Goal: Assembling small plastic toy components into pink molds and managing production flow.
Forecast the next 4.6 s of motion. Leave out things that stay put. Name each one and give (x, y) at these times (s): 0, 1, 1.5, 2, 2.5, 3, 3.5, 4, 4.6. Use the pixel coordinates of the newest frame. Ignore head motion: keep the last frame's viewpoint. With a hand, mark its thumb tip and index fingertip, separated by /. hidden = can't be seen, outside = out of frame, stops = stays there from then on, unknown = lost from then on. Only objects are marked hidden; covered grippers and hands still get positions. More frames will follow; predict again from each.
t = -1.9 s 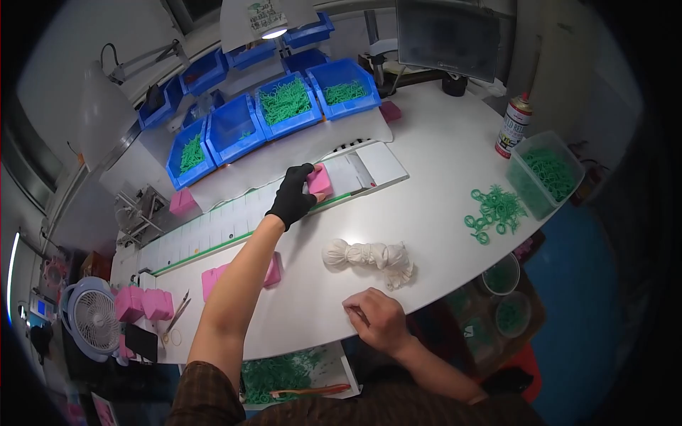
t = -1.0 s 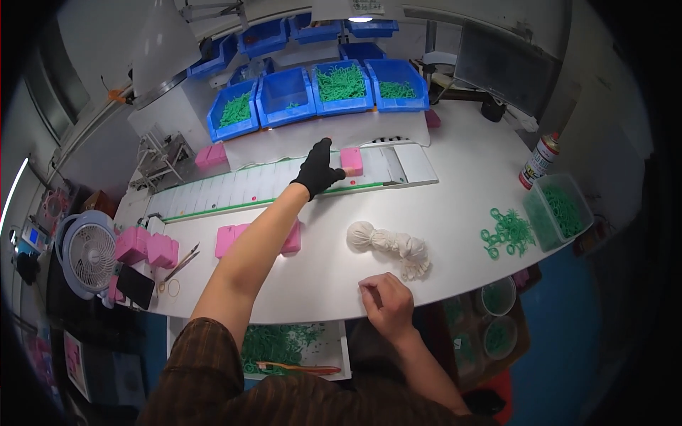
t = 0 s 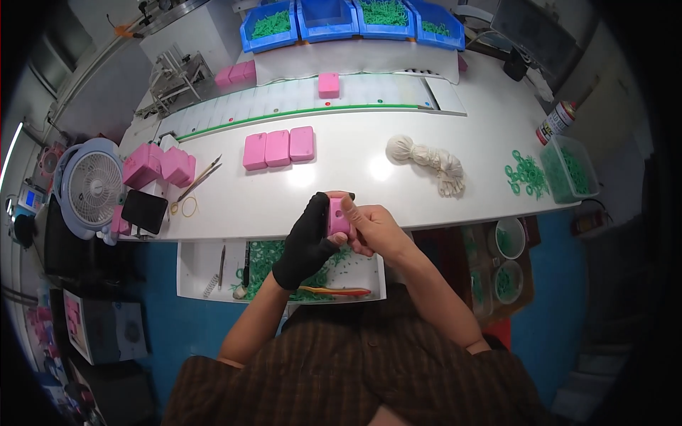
pink rubber mold with yellow cavity: (339, 216) (334, 193) (348, 184) (326, 184) (345, 201) (350, 201) (355, 199) (348, 199) (316, 220)
small pink and yellow mold insert: hidden (335, 217) (348, 208) (379, 196) (395, 196) stops
green molded ring with stem: hidden hidden hidden hidden hidden hidden hidden (357, 208) (322, 230)
left hand: (351, 234)/(342, 196) (319, 184)/(330, 202) (334, 172)/(347, 189) (315, 170)/(320, 182) (349, 213)/(336, 185) (345, 215)/(327, 186) (343, 212)/(326, 186) (313, 191)/(297, 166) (314, 209)/(315, 201)
right hand: (348, 195)/(351, 238) (330, 229)/(347, 242) (341, 226)/(358, 236) (385, 192)/(396, 210) (349, 201)/(350, 190) (355, 205)/(348, 201) (353, 209)/(353, 194) (365, 207)/(363, 189) (339, 234)/(346, 236)

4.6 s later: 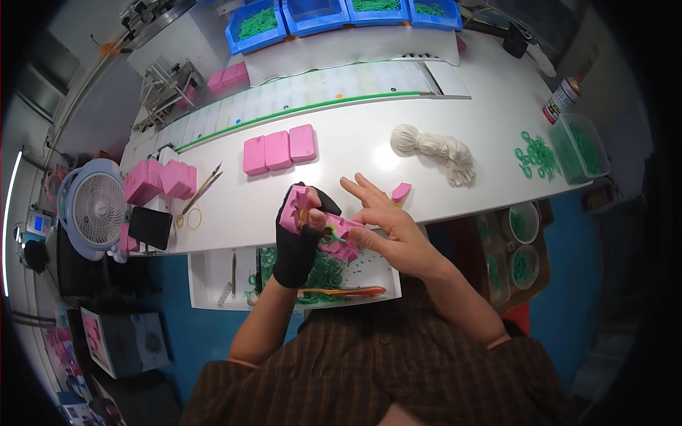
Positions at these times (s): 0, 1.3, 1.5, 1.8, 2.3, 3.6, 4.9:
pink rubber mold with yellow cavity: (322, 225) (317, 214) (308, 206) (298, 196) (310, 193) (283, 203) (289, 205)
green molded ring with stem: (329, 233) (334, 215) (329, 205) (323, 194) (319, 192) (357, 222) (426, 203)
left hand: (318, 214)/(320, 203) (301, 212)/(334, 200) (281, 206)/(319, 187) (279, 192)/(308, 179) (323, 212)/(308, 181) (280, 199)/(320, 206) (284, 199)/(326, 210)
right hand: (348, 237)/(355, 238) (354, 198)/(363, 190) (341, 208)/(352, 190) (335, 209)/(347, 196) (347, 190)/(343, 195) (369, 200)/(372, 228) (440, 191)/(429, 208)

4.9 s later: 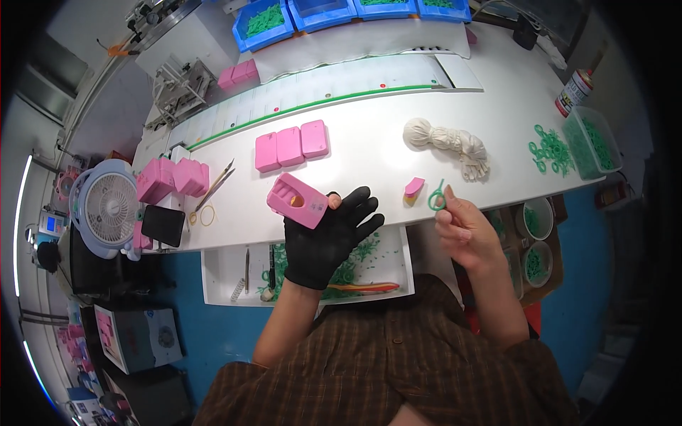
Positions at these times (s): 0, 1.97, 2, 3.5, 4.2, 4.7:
pink rubber mold with yellow cavity: (297, 201) (321, 213) (317, 212) (343, 210) (348, 215) (356, 222)
small pink and yellow mold insert: (413, 189) (413, 189) (413, 189) (356, 213) (363, 219) (370, 228)
green molded ring with stem: (437, 199) (591, 132) (591, 132) hidden hidden hidden
left hand: (292, 195)/(334, 206) (321, 202)/(336, 213) (316, 204)/(331, 220) (333, 203)/(339, 203) (347, 206)/(352, 204) (359, 219)/(354, 201)
right hand: (452, 186)/(440, 204) (595, 127)/(591, 129) (590, 127)/(586, 128) (358, 210)/(374, 213) (363, 214)/(368, 228) (366, 224)/(367, 234)

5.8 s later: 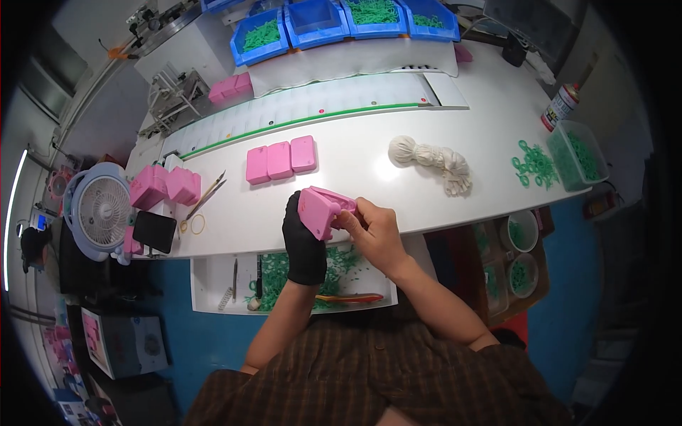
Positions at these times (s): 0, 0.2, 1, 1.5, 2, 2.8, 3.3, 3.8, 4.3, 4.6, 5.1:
pink rubber mold with yellow cavity: (324, 211) (334, 216) (347, 225) (331, 234) (332, 223) (345, 224) (341, 218) (341, 202) (349, 198) (358, 216) (349, 198)
left hand: (323, 203)/(320, 201) (336, 212)/(333, 207) (355, 251)/(339, 216) (317, 232)/(327, 216) (326, 228)/(326, 214) (347, 235)/(339, 214) (325, 219)/(307, 198) (355, 225)/(337, 189) (348, 206)/(331, 195) (345, 249)/(346, 193) (354, 226)/(347, 169)
right hand: (338, 214)/(348, 222) (345, 204)/(341, 223) (361, 191)/(368, 222) (342, 247)/(347, 223) (342, 236)/(354, 213) (355, 233)/(355, 211) (343, 211)/(343, 195) (380, 182)/(376, 169) (353, 206)/(362, 184) (365, 213)/(350, 192) (401, 179)/(409, 172)

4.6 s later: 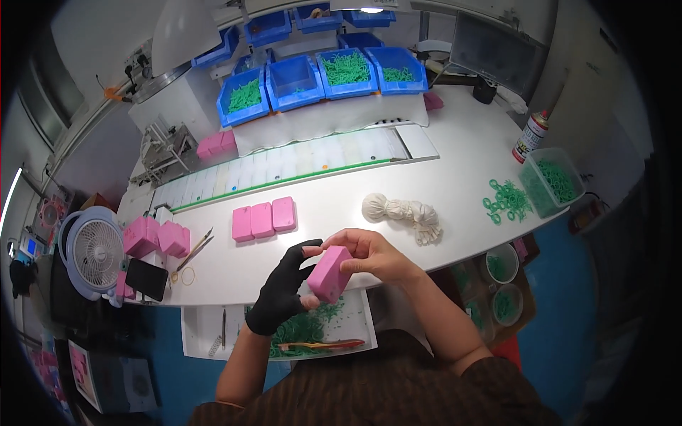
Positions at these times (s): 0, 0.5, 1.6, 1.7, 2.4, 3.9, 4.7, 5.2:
pink rubber mold with yellow cavity: (330, 274) (328, 253) (364, 139) (364, 139) (377, 134) (168, 208) stops
pink rubber mold with bluish cavity: (283, 214) (283, 214) (283, 214) (283, 214) (283, 214) (307, 283) (290, 271) (323, 275)
left hand: (321, 301)/(323, 250) (334, 278)/(325, 227) (356, 159)/(358, 135) (356, 159)/(357, 135) (371, 155)/(364, 130) (319, 302)/(318, 261) (301, 271)/(289, 263) (328, 285)/(321, 257)
right hand: (340, 268)/(327, 249) (375, 233)/(383, 226) (385, 267)/(389, 260) (385, 267)/(389, 260) (387, 269)/(391, 264) (309, 272)/(316, 303) (358, 243)/(377, 253) (329, 269)/(326, 261)

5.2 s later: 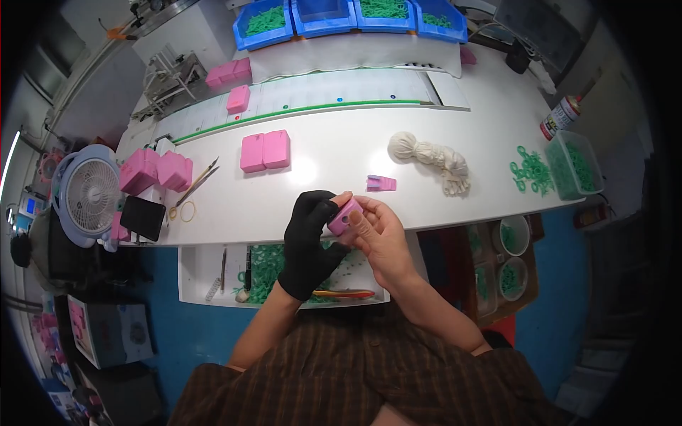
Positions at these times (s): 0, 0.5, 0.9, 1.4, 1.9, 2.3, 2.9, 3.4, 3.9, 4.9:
pink rubber mold with bluish cavity: (344, 217) (350, 211) (350, 213) (355, 208) (316, 231) (311, 236) (309, 240) (276, 227) (274, 220) (289, 218)
small pink and blue mold insert: (382, 183) (382, 183) (382, 183) (382, 183) (382, 183) (382, 183) (382, 183) (382, 183) (379, 183) (312, 225)
slender green molded piece: hidden hidden (352, 213) (358, 205) (322, 227) (321, 235) (317, 238) (341, 232) hidden hidden
left hand: (349, 230)/(346, 195) (347, 224)/(328, 197) (341, 223)/(318, 190) (330, 218)/(312, 186) (321, 265)/(295, 191) (299, 270)/(293, 191) (273, 255)/(292, 214) (217, 218)/(273, 212) (285, 210)/(291, 211) (290, 211)/(306, 204)
right hand: (354, 210)/(347, 203) (352, 216)/(349, 201) (354, 211)/(344, 208) (362, 211)/(355, 203) (345, 218)/(325, 224) (347, 217)/(339, 226) (337, 239)/(344, 233) (359, 248)/(371, 243) (383, 201)/(386, 192) (321, 218)/(321, 209)

